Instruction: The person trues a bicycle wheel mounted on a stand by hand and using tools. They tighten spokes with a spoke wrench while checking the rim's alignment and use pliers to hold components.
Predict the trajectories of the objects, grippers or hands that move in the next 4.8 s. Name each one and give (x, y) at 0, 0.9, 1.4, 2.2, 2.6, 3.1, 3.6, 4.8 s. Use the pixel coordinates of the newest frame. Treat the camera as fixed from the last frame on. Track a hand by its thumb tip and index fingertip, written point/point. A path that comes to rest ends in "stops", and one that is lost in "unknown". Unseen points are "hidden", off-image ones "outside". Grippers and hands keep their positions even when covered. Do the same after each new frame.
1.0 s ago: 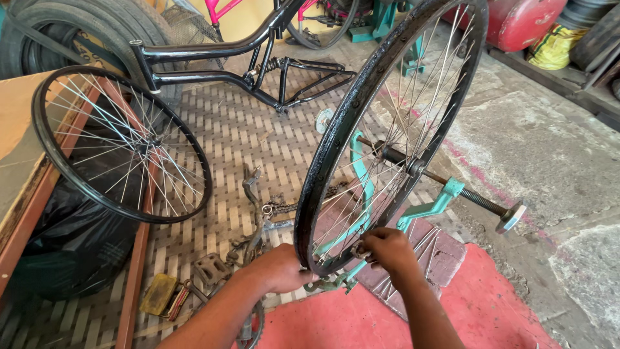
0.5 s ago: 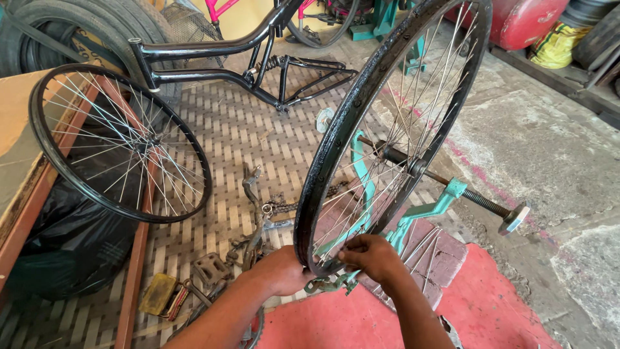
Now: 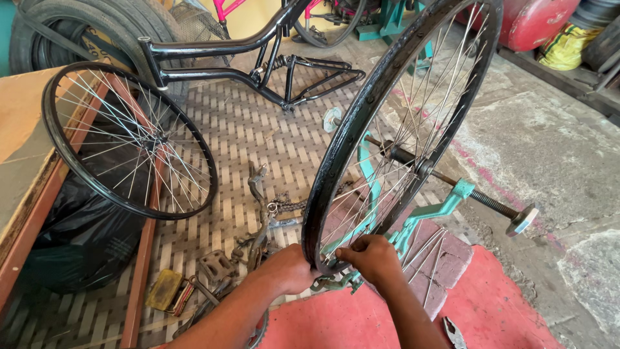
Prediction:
black spoked bicycle wheel with black hub: (401, 138) (400, 138) (401, 139) (403, 138) (400, 139) (400, 139) (401, 145) (383, 172)
small round metal spoke wrench: (331, 257) (360, 261) (340, 259) (335, 259) (328, 254) (333, 262) (379, 229) (442, 210)
left hand: (323, 273)/(321, 271) (319, 273)/(322, 258) (319, 275)/(318, 267) (319, 276)/(319, 267) (325, 275)/(320, 267) (326, 274)/(320, 272) (322, 271)/(323, 261) (371, 205)/(363, 204)
right hand: (340, 255)/(354, 257) (361, 255)/(360, 254) (344, 255)/(344, 251) (342, 261)/(333, 252) (328, 248)/(356, 260) (341, 259)/(336, 256) (383, 229)/(383, 224) (449, 211)/(443, 208)

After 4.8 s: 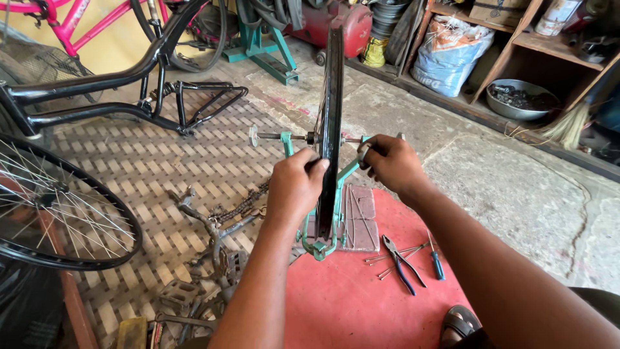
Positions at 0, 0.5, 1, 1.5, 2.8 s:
black spoked bicycle wheel with black hub: (329, 134) (339, 138) stops
left hand: (328, 159)/(320, 162) (311, 256)/(304, 247) (301, 239)/(308, 233) (301, 252)/(306, 249) (305, 254)/(313, 243)

